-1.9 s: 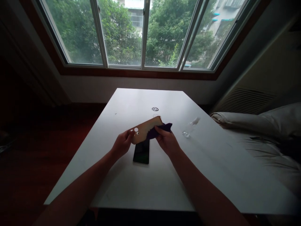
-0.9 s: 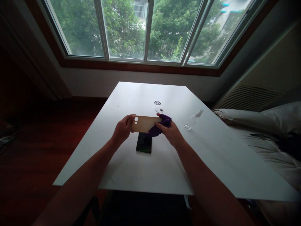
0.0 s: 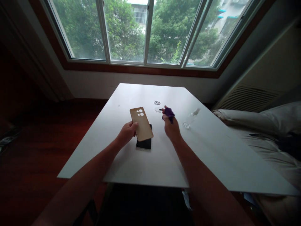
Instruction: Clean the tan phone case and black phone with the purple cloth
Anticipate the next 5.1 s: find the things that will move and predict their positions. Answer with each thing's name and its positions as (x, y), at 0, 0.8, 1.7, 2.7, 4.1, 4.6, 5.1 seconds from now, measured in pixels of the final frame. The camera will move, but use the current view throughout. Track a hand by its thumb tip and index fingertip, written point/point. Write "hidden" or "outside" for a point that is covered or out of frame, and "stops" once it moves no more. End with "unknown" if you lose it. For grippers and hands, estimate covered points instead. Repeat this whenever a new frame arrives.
tan phone case: (142, 124) (142, 123) (150, 120) (148, 119) (149, 120) stops
purple cloth: (169, 114) (146, 130) (150, 129) (149, 130) (152, 127) (155, 125) (148, 131)
left hand: (138, 122)/(138, 128) (140, 121)/(141, 125) (142, 126)/(139, 133) (138, 123)/(136, 132) stops
right hand: (162, 116)/(164, 108) (144, 127)/(144, 123) (151, 125)/(153, 119) (145, 134)/(144, 124) (150, 125)/(152, 120) (153, 123)/(155, 118) (143, 133)/(143, 127)

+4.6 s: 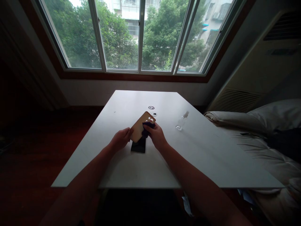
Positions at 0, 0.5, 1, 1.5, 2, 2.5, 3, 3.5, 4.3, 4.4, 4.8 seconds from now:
purple cloth: (147, 128) (141, 134) (150, 126) (143, 132) (143, 131) (148, 127) (142, 134) (148, 128) (143, 132) (143, 132) (150, 126)
right hand: (145, 126)/(147, 122) (136, 136)/(136, 131) (148, 123)/(150, 120) (139, 131)/(139, 128) (140, 130)/(141, 126) (145, 125)/(147, 121) (137, 133)/(138, 129) (145, 125)/(148, 121) (138, 132)/(139, 128) (138, 131)/(140, 128) (147, 124)/(150, 120)

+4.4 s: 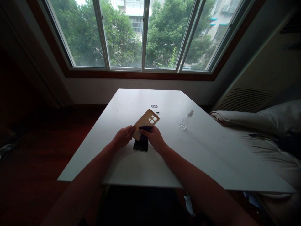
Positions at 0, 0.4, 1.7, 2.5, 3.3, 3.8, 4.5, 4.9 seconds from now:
tan phone case: (146, 124) (145, 124) (144, 125) (143, 125) (137, 124) (138, 124) (126, 133) (127, 130)
purple cloth: (145, 131) (153, 125) (155, 124) (154, 124) (150, 127) (151, 129) (142, 135) (142, 134)
left hand: (135, 128)/(132, 136) (135, 128)/(132, 136) (136, 128)/(132, 136) (134, 128)/(131, 136) (126, 120)/(125, 122) (127, 121)/(127, 119) (139, 140)/(131, 121) (138, 140)/(132, 121)
right hand: (141, 130)/(142, 126) (150, 123)/(153, 119) (153, 120)/(157, 116) (154, 120)/(157, 117) (150, 123)/(153, 119) (151, 122)/(153, 121) (140, 129)/(138, 129) (139, 131)/(138, 128)

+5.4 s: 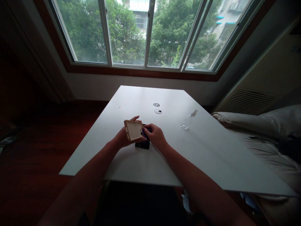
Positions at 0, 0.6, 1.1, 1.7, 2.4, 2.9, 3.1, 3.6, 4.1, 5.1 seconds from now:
tan phone case: (134, 131) (136, 132) (135, 129) (138, 134) (139, 134) (140, 130) (141, 129) (141, 128) (138, 126) (136, 125)
purple cloth: (146, 133) (148, 131) (146, 130) (147, 130) (147, 131) (147, 130) (149, 130) (148, 129) (156, 121) (156, 117)
left hand: (143, 141)/(143, 126) (145, 143)/(145, 123) (143, 141)/(143, 125) (145, 145)/(145, 123) (145, 145)/(146, 126) (146, 142)/(144, 123) (147, 142)/(145, 124) (147, 142)/(145, 124) (144, 140)/(142, 125) (143, 139)/(139, 120)
right hand: (144, 129)/(144, 128) (146, 128)/(145, 124) (144, 132)/(143, 125) (145, 130)/(144, 124) (144, 131)/(143, 124) (146, 131)/(143, 125) (146, 130)/(145, 127) (147, 130)/(146, 129) (156, 121)/(158, 117) (150, 122)/(149, 121)

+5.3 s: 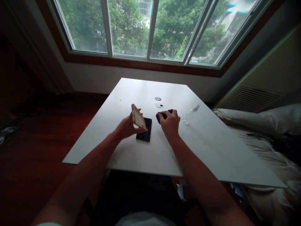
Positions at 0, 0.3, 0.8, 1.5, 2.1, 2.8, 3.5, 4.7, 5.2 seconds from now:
purple cloth: (163, 114) (172, 104) (152, 121) (152, 122) (152, 122) (153, 121) (162, 121) (148, 122) (147, 124)
right hand: (159, 113)/(160, 113) (162, 111)/(164, 110) (160, 111)/(157, 114) (158, 117)/(157, 115) (157, 117)/(158, 118) (159, 113)/(159, 114) (168, 107)/(168, 108) (147, 120)/(148, 115) (147, 119)/(144, 119)

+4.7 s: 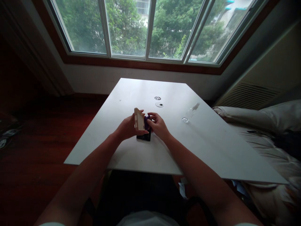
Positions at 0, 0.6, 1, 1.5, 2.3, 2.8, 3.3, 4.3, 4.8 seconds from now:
tan phone case: (140, 120) (139, 121) (141, 123) (142, 126) (142, 129) (144, 130) (141, 130) hidden hidden
left hand: (147, 134)/(145, 113) (147, 134)/(145, 114) (148, 135)/(146, 116) (149, 138)/(148, 116) (147, 135)/(147, 121) (148, 134)/(149, 120) (149, 135)/(149, 118) unknown
right hand: (147, 120)/(147, 115) (146, 118)/(143, 119) (145, 118)/(143, 122) (147, 119)/(147, 123) (145, 121)/(143, 124) (147, 124)/(145, 128) (149, 120)/(149, 123) (146, 123)/(144, 124) (147, 125)/(148, 129)

